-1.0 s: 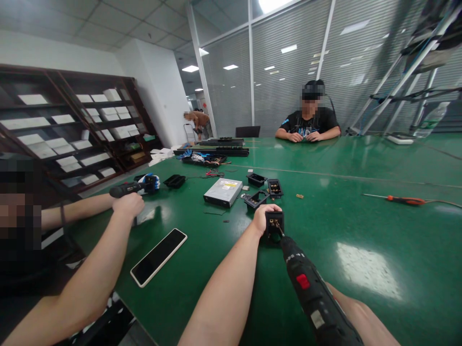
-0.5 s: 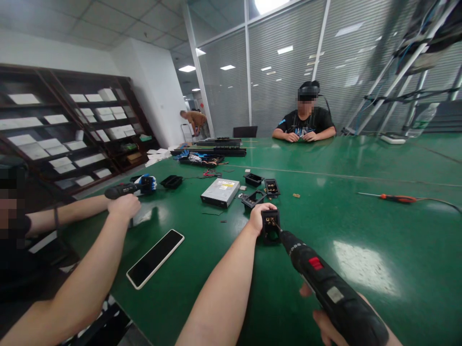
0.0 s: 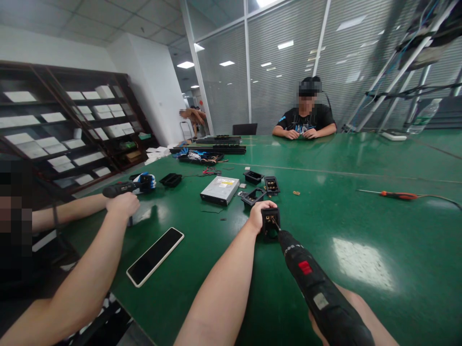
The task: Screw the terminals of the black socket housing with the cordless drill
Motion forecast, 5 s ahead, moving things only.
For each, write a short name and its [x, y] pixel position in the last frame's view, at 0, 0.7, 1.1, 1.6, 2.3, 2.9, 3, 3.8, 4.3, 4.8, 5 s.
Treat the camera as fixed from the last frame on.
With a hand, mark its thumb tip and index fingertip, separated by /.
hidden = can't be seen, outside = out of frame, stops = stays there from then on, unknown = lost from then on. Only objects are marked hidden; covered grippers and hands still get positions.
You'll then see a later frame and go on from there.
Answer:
black cordless drill: [313, 284] [310, 285] [311, 284] [308, 289] [328, 270] [308, 284] [308, 283] [325, 267] [333, 264] stops
right hand: [310, 302]/[320, 321] [311, 307]/[318, 321] [313, 310]/[321, 322] [314, 313]/[306, 307] [313, 301]/[308, 290] [319, 310]/[309, 295] [322, 306]/[309, 294] [314, 294]/[312, 288] [316, 272]/[312, 266] [314, 274]/[309, 265] [311, 276]/[308, 268]

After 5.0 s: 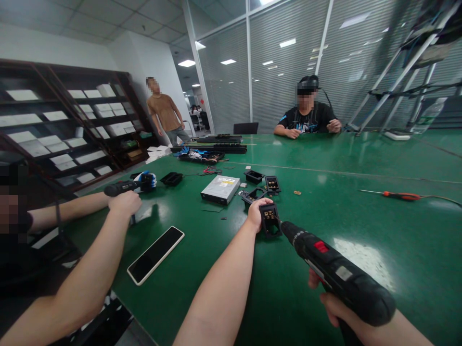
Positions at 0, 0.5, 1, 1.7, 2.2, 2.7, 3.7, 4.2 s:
black cordless drill: [332, 265] [327, 268] [326, 269] [324, 269] [317, 277] [316, 279] [320, 279] [316, 280]
right hand: [311, 276]/[308, 268] [301, 286]/[304, 295] unknown

